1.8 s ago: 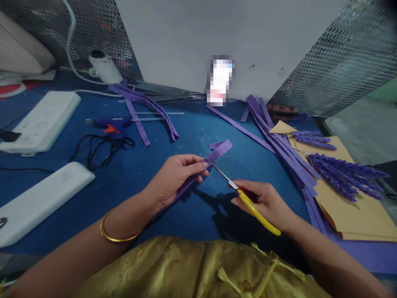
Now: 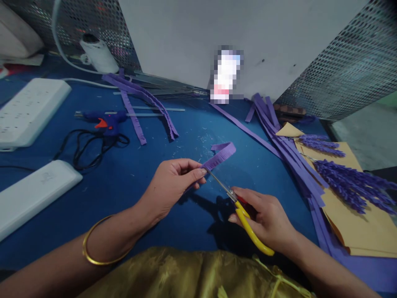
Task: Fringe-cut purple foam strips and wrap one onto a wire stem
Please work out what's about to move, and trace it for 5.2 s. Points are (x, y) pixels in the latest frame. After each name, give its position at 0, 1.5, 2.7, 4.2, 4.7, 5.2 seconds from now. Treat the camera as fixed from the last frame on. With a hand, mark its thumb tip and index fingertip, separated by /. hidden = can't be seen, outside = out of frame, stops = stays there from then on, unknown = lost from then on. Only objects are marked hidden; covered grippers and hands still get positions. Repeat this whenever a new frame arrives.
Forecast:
right hand: (229, 217)/(228, 196) (228, 218)/(225, 199) (229, 218)/(232, 216) (231, 218)/(231, 215) (228, 219)/(226, 196) (228, 219)/(229, 209)

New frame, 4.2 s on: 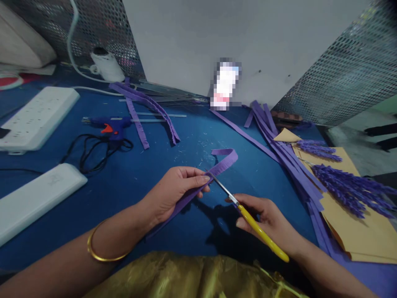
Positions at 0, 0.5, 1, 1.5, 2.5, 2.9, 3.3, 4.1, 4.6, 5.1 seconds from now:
right hand: (232, 221)/(232, 218) (228, 222)/(226, 199) (229, 221)/(230, 212) (228, 220)/(227, 199) (230, 224)/(233, 217) (229, 223)/(229, 210) (232, 225)/(236, 225) (229, 225)/(227, 202) stops

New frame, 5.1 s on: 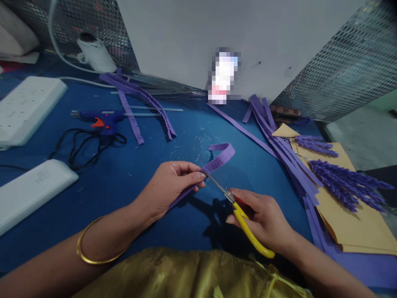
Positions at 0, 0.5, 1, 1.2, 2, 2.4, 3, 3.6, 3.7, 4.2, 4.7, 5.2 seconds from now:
right hand: (226, 218)/(225, 198) (227, 219)/(231, 215) (228, 217)/(228, 208) (226, 219)/(225, 198) (226, 219)/(224, 202) (227, 218)/(225, 200) (226, 219)/(226, 200) (226, 218)/(225, 205) (227, 218)/(225, 205) (230, 217)/(231, 213) (228, 217)/(226, 202) (227, 219)/(225, 201)

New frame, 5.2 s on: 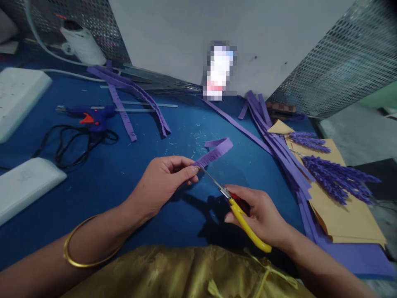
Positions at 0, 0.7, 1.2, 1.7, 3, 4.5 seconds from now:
left hand: (204, 168)/(202, 171) (206, 168)/(202, 175) (206, 169)/(204, 176) (205, 171)/(203, 177) (204, 169)/(202, 175) (205, 172)/(202, 180)
right hand: (223, 216)/(221, 198) (224, 215)/(223, 204) (223, 213)/(222, 202) (221, 214)/(221, 202) (222, 216)/(223, 200) (223, 217)/(225, 209)

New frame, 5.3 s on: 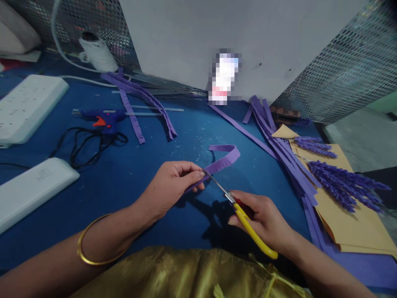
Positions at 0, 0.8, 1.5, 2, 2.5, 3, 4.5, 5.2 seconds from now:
left hand: (208, 172)/(206, 183) (209, 175)/(207, 182) (209, 171)/(207, 173) (210, 172)/(206, 175) stops
right hand: (226, 219)/(227, 209) (227, 219)/(228, 214) (226, 219)/(224, 198) (226, 218)/(226, 204) stops

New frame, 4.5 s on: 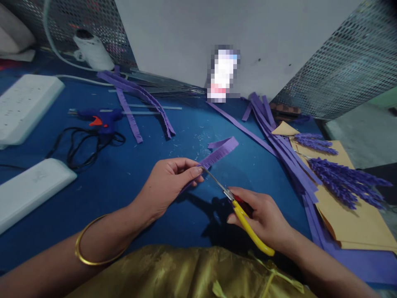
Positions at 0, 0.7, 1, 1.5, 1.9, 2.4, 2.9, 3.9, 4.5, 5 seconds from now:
yellow and red handled scissors: (236, 204) (234, 203) (235, 205) (234, 203) (236, 205) (236, 203) (235, 204) (234, 205) (241, 192) (267, 170)
purple foam strip: (208, 162) (207, 164) (208, 164) (208, 166) (210, 165) (209, 164) (208, 163) (209, 164) (215, 147) (237, 104)
left hand: (207, 169)/(205, 175) (207, 170)/(205, 176) (206, 170)/(205, 178) (207, 171)/(206, 177) (206, 171)/(206, 179) (208, 172)/(205, 176) (207, 170)/(205, 175) (208, 172)/(205, 180) (216, 156)/(208, 157) (236, 114)/(227, 122)
right hand: (225, 216)/(224, 201) (224, 215)/(226, 203) (225, 216)/(226, 206) (223, 216)/(222, 198) (224, 217)/(225, 207) (226, 216)/(225, 202) (224, 216)/(224, 200) (222, 215)/(227, 210) (228, 201)/(236, 199) (250, 186)/(246, 173)

